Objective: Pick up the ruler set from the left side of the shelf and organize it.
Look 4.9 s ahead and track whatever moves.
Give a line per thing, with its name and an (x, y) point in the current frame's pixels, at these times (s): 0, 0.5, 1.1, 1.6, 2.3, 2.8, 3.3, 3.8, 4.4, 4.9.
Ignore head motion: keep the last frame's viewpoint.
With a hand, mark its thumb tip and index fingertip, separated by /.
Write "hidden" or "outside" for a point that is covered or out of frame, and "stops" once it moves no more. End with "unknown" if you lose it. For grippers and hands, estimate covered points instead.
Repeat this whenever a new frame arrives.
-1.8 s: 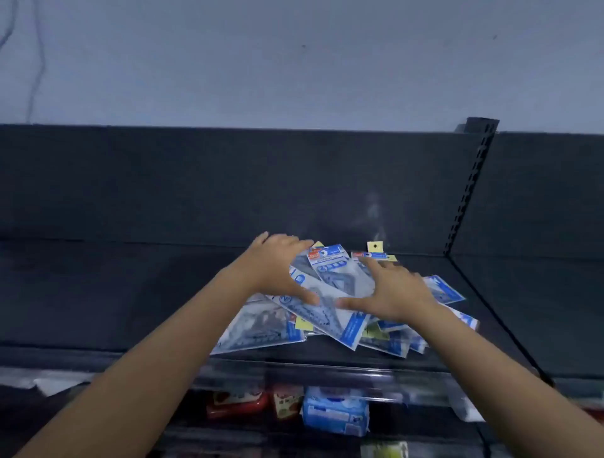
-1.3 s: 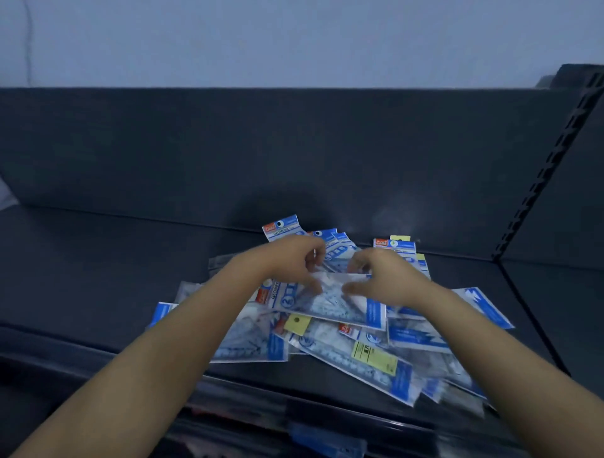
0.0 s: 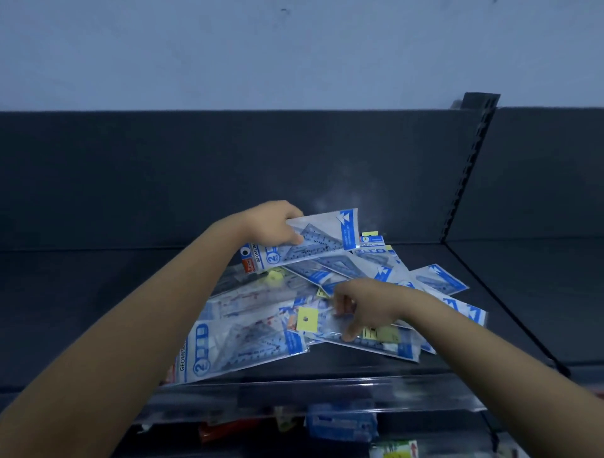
blue-and-white set square packet: (304, 240) (289, 206) (278, 260) (466, 277) outside outside outside outside outside outside
clear ruler with yellow labels: (359, 328) (314, 279) (328, 251) (510, 275) outside outside outside outside outside outside
left hand: (302, 238)/(299, 238) (282, 208)/(277, 212) (307, 246)/(298, 248) (461, 271)/(474, 259) outside outside outside outside outside outside
right hand: (343, 339)/(339, 312) (300, 262)/(303, 255) (316, 246)/(318, 242) (595, 291)/(590, 288) outside outside outside outside outside outside

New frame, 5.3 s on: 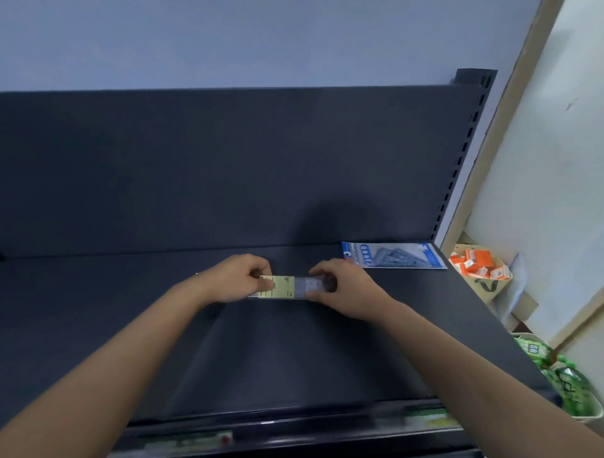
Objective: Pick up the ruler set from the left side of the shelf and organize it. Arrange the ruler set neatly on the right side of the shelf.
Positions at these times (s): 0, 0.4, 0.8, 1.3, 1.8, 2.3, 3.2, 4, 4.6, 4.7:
clear ruler with yellow labels: (269, 287) (206, 276) (214, 265) (215, 256) (221, 253) stops
left hand: (273, 284)/(268, 288) (201, 274)/(198, 268) (207, 267)/(215, 260) (213, 266)/(211, 257) (175, 265)/(167, 244) outside outside outside outside outside
right hand: (307, 293)/(307, 274) (241, 278)/(248, 260) (244, 267)/(250, 260) (242, 268)/(258, 246) (199, 260)/(218, 228) outside outside outside outside outside

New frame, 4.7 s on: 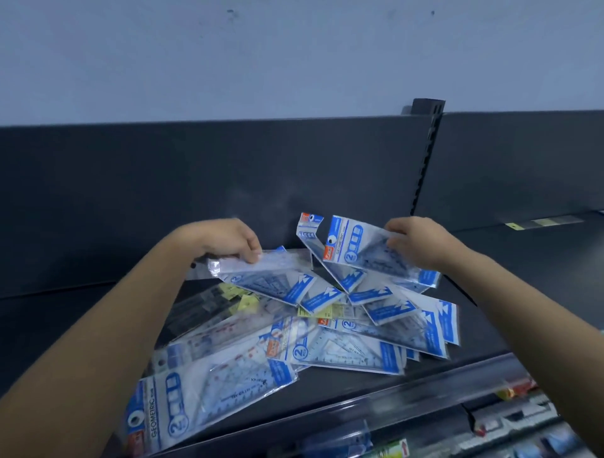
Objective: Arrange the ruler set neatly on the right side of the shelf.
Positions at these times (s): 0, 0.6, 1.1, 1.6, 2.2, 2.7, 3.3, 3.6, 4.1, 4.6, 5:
blue-and-white set square packet: (379, 253) (449, 286) outside (593, 259) (582, 240) outside outside outside outside outside hidden
clear ruler in plain sleeve: (253, 263) (365, 238) (526, 248) (469, 237) (460, 237) (451, 238) stops
left hand: (254, 262)/(257, 262) (354, 243)/(359, 240) (521, 248)/(532, 249) (472, 233)/(483, 236) (482, 222)/(471, 219) (597, 224)/(600, 226) outside outside outside outside outside
right hand: (392, 238)/(392, 246) (462, 268)/(457, 270) outside (590, 248)/(578, 248) (558, 236)/(564, 238) outside outside outside outside outside outside

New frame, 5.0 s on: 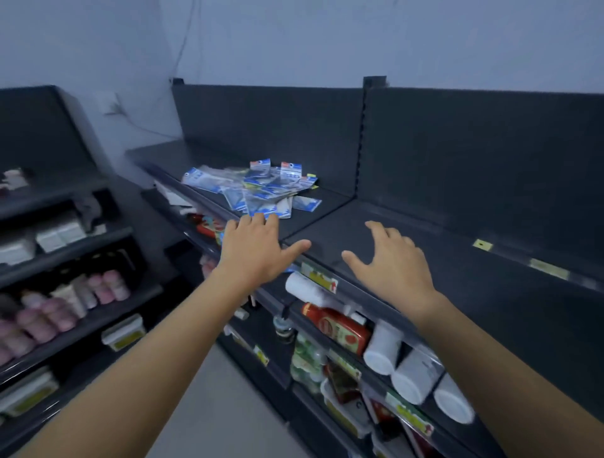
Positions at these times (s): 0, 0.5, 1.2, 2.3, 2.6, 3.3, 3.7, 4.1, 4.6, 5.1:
blue-and-white set square packet: hidden hidden (241, 166) (244, 156) (234, 154) (232, 145) (225, 142) (223, 140) (206, 126) (223, 139)
clear ruler in plain sleeve: hidden hidden hidden hidden hidden hidden hidden (230, 161) (214, 134) (230, 150)
left hand: (309, 241)/(271, 223) (224, 193)/(200, 188) (215, 171)/(213, 163) (244, 164)/(255, 149) (243, 159)/(243, 157) (238, 147)/(239, 147) (233, 145)/(232, 144) (230, 143)/(229, 142) (219, 124)/(221, 134) (231, 144)/(232, 146)
right hand: (345, 247)/(369, 217) (259, 190)/(278, 181) (230, 169)/(241, 165) (256, 171)/(258, 163) (247, 163)/(247, 158) (240, 177)/(243, 173) (242, 178)/(246, 172) (238, 171)/(239, 161) (223, 143)/(222, 136) (251, 168)/(252, 167)

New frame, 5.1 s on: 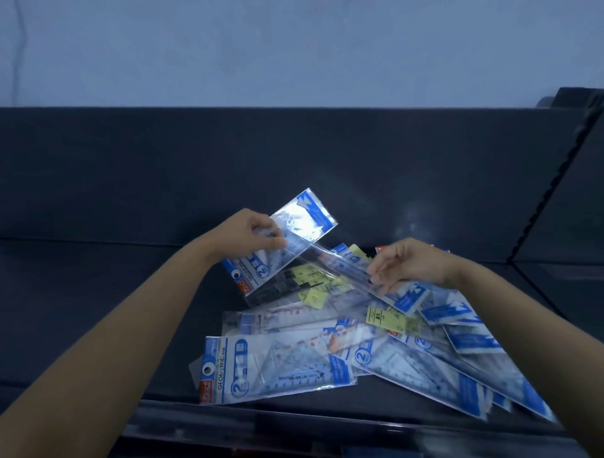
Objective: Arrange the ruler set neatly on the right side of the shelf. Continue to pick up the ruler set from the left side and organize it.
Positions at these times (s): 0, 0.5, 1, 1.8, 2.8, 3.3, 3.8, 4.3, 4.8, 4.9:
blue-and-white set square packet: (281, 242) (298, 257) (346, 267) (576, 311) outside outside outside outside outside outside
clear ruler in plain sleeve: (330, 264) (351, 266) (398, 281) outside (580, 274) stops
left hand: (288, 243)/(282, 244) (310, 261)/(308, 259) (366, 273)/(358, 272) outside/(600, 316) outside outside outside outside outside outside
right hand: (375, 282)/(370, 278) (399, 272)/(399, 271) (450, 292)/(454, 290) outside outside outside outside outside outside outside

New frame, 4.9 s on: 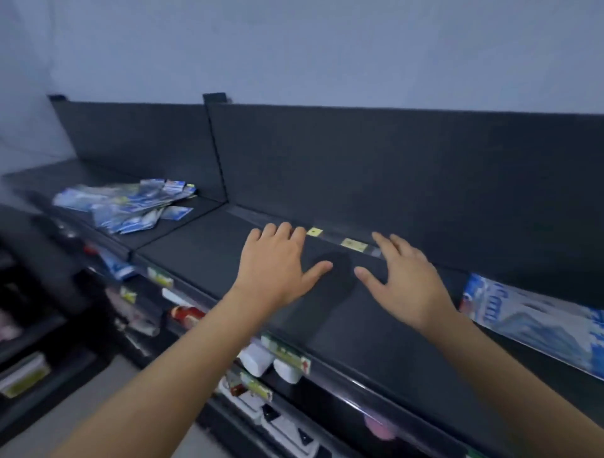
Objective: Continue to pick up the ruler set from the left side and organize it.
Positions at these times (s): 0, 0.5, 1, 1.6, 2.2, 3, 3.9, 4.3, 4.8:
blue-and-white set square packet: hidden (145, 190) (145, 190) (145, 190) (141, 187) (139, 192) (198, 269) (285, 269) (342, 274)
clear ruler with yellow labels: (134, 210) (134, 210) (134, 210) (134, 210) (117, 208) (114, 163) (236, 241) (312, 235) (342, 242)
left hand: (332, 259)/(301, 230) (78, 241)/(63, 225) (87, 212)/(78, 204) (113, 199)/(127, 196) (102, 206)/(106, 195) (104, 160)/(107, 161) (240, 237)/(238, 237) (317, 233)/(317, 233) (346, 241)/(348, 240)
right hand: (358, 264)/(375, 228) (116, 235)/(139, 207) (118, 201)/(138, 190) (129, 191)/(154, 192) (133, 194)/(144, 194) (132, 199)/(137, 198) (214, 279)/(204, 281) (315, 279)/(296, 275) (370, 283)/(359, 282)

